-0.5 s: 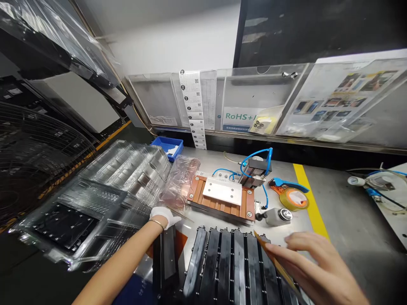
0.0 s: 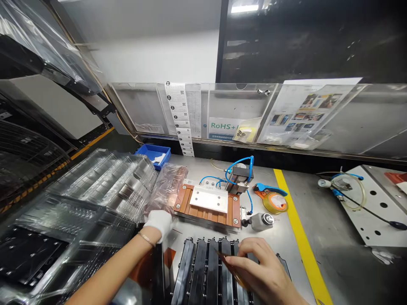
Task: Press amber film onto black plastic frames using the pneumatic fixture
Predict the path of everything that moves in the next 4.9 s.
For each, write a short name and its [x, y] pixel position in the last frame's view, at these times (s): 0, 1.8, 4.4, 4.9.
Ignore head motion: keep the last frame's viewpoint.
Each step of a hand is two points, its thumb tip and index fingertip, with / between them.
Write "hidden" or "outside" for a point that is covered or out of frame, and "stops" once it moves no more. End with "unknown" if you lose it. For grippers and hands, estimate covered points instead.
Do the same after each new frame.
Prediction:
amber film sheet: [230, 268] [210, 202] [210, 198] hidden
black plastic frame: hidden hidden [207, 211] [210, 199]
left hand: [180, 225]/[176, 223] [194, 195]/[190, 198] [203, 219]/[202, 215] [209, 215]/[210, 210]
right hand: [238, 259]/[229, 259] [227, 198]/[231, 209] unknown

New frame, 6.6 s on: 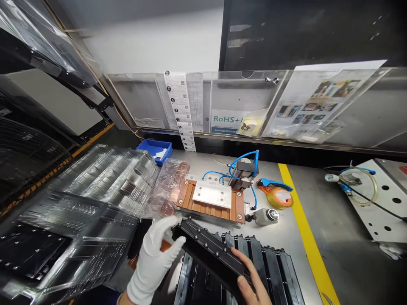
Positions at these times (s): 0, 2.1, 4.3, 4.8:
black plastic frame: [213, 253] [204, 269] [60, 221] [54, 220]
left hand: [181, 240]/[180, 223] [180, 263]/[188, 262] [44, 209]/[54, 208] [101, 255]/[103, 275]
right hand: [241, 271]/[233, 251] [226, 271]/[222, 255] unknown

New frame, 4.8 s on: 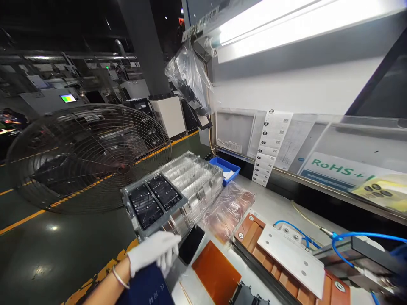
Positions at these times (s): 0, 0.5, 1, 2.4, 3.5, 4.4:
amber film sheet: [216, 272] [216, 271] [214, 259] [216, 273] outside outside
left hand: [181, 235]/[177, 253] [198, 270]/[195, 276] [212, 287]/[218, 292] [237, 296]/outside [199, 257]/[193, 277] outside

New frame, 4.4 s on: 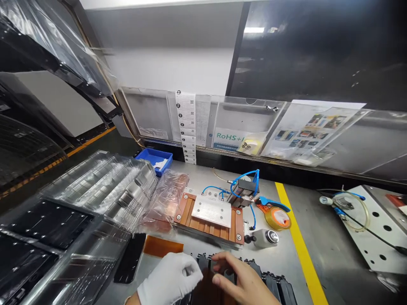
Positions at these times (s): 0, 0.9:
amber film sheet: [207, 282] [213, 213]
left hand: [196, 273]/[196, 282] [196, 206]/[192, 210]
right hand: [215, 273]/[213, 263] [231, 215]/[235, 230]

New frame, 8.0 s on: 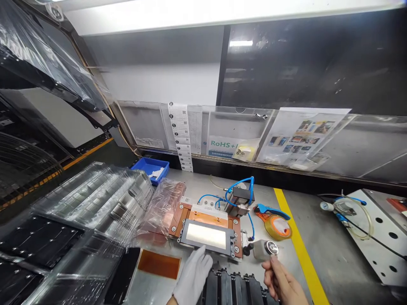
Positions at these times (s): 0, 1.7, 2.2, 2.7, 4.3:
black plastic frame: [206, 236] [204, 267] [210, 293] [208, 295] outside
left hand: [200, 250]/[198, 244] [179, 250]/[177, 249] [172, 275]/[173, 258] unknown
right hand: [270, 255]/[261, 266] [236, 281]/[233, 272] unknown

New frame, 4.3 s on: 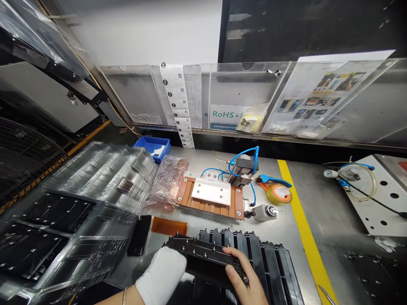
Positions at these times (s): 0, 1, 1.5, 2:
black plastic frame: [205, 261] [192, 271] [191, 268] [195, 275]
left hand: [192, 264]/[185, 269] [182, 251]/[199, 257] [192, 264]/[196, 255] [198, 269]/[193, 253]
right hand: [226, 264]/[222, 252] [214, 248]/[206, 244] [204, 247]/[201, 248] [210, 251]/[203, 252]

